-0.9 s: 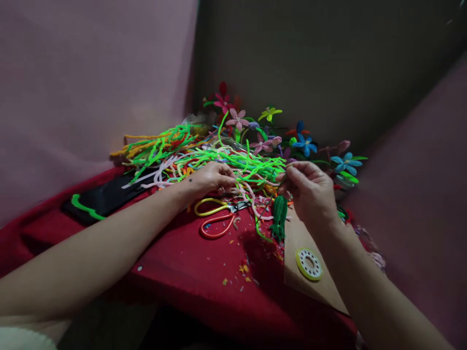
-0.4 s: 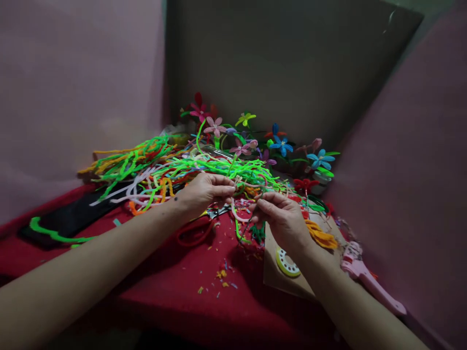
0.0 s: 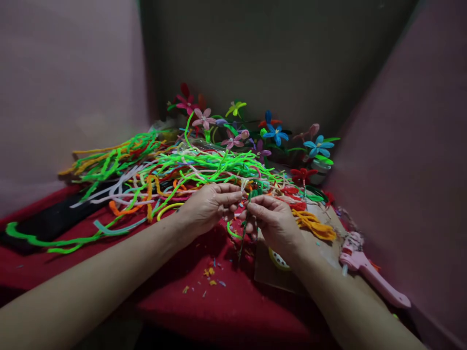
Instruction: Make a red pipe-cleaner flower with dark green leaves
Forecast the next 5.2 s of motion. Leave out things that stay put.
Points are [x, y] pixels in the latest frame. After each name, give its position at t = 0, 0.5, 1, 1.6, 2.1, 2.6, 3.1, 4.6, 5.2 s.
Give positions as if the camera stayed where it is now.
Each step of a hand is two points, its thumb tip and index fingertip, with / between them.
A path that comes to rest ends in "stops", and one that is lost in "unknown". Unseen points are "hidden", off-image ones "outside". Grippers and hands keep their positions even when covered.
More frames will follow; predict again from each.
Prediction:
thin dark green stem wire: [244, 231] [240, 238] [240, 235] [238, 246] [237, 246] [239, 245] [240, 246] [236, 238] [248, 227]
small bunch of white flower stamens: [244, 185] [246, 188] [248, 191] [246, 192] [241, 192] [245, 192] [248, 193] [245, 201] [260, 206]
left hand: [247, 196]/[244, 197] [248, 201]/[247, 202] [248, 203]/[247, 208] [248, 204]/[245, 209] [245, 202]/[243, 208] [248, 200]/[245, 210] [249, 205]/[246, 207] [249, 213]/[246, 221] [258, 218]/[256, 228]
right hand: [248, 205]/[248, 208] [243, 210]/[242, 214] [243, 213]/[247, 214] [244, 212]/[248, 216] [246, 213]/[248, 216] [247, 212]/[248, 215] [245, 215]/[248, 218] [250, 213]/[250, 209] [255, 211]/[258, 218]

